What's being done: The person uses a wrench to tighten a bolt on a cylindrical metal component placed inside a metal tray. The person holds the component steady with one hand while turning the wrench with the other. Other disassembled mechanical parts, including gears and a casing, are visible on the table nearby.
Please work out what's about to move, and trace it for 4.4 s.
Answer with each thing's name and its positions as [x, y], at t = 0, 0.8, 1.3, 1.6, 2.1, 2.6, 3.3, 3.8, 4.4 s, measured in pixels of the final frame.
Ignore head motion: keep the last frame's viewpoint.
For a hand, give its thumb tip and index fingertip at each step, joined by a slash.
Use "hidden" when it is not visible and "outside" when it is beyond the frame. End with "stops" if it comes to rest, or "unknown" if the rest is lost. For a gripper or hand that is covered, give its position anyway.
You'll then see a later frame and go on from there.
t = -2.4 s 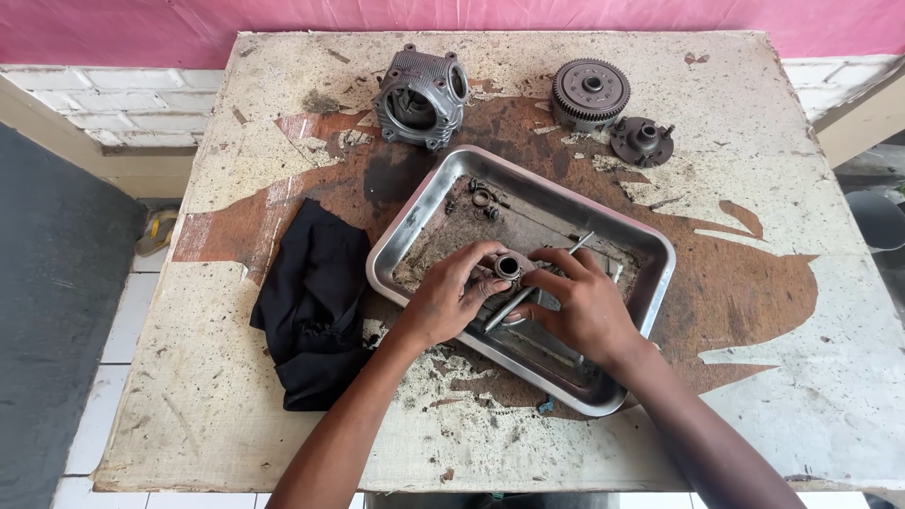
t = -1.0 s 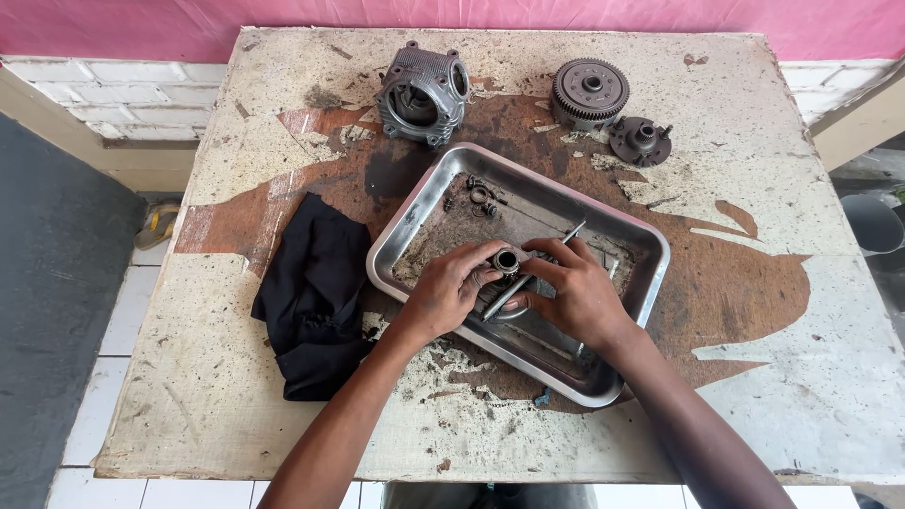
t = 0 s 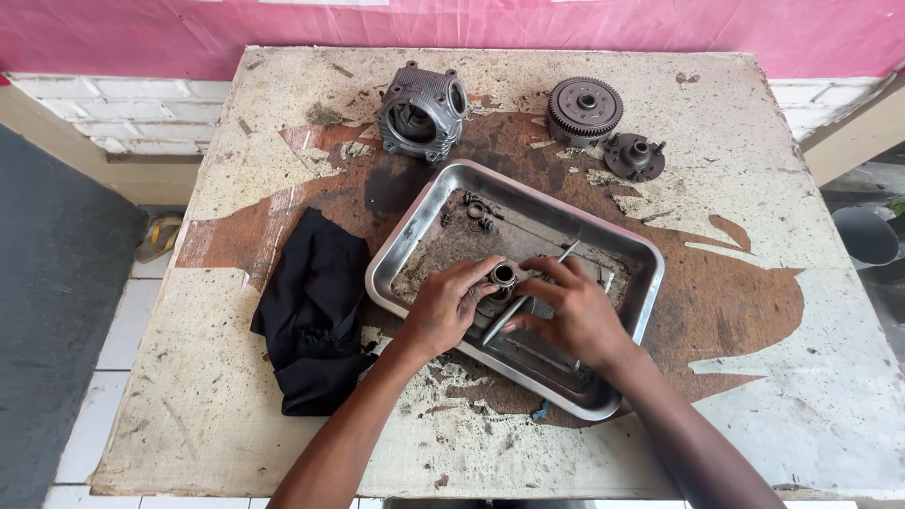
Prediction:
slim grey long-handled tool: [529, 293] [526, 292] [529, 291] [551, 267] [554, 264] [550, 273] [532, 288] [528, 292] [532, 278]
right hand: [505, 321]/[513, 295] [501, 322]/[511, 293] [504, 322]/[516, 294] [524, 295]/[542, 266] [529, 292]/[547, 262] [524, 301]/[540, 273] [505, 318]/[518, 286] [497, 322]/[514, 289] [507, 307]/[525, 260]

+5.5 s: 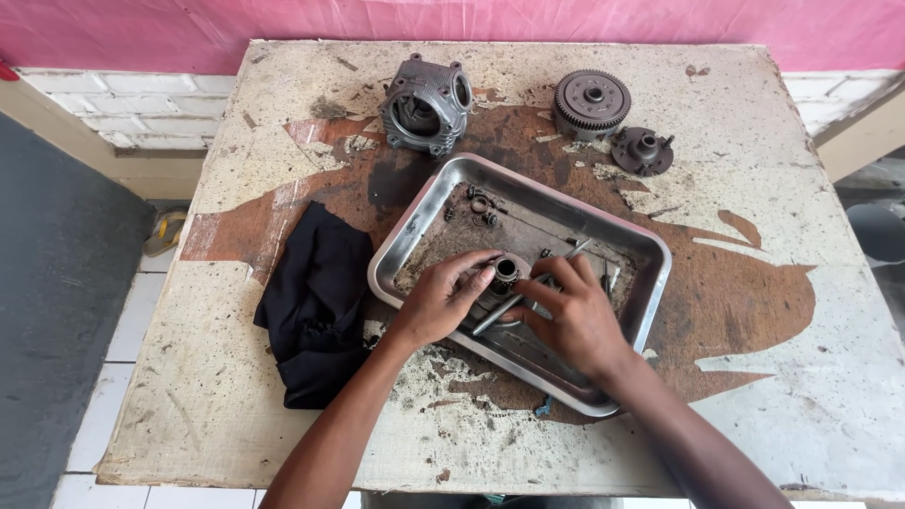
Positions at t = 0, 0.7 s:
slim grey long-handled tool: [529, 288] [561, 265]
right hand: [503, 314]/[513, 291] [536, 288]/[552, 261]

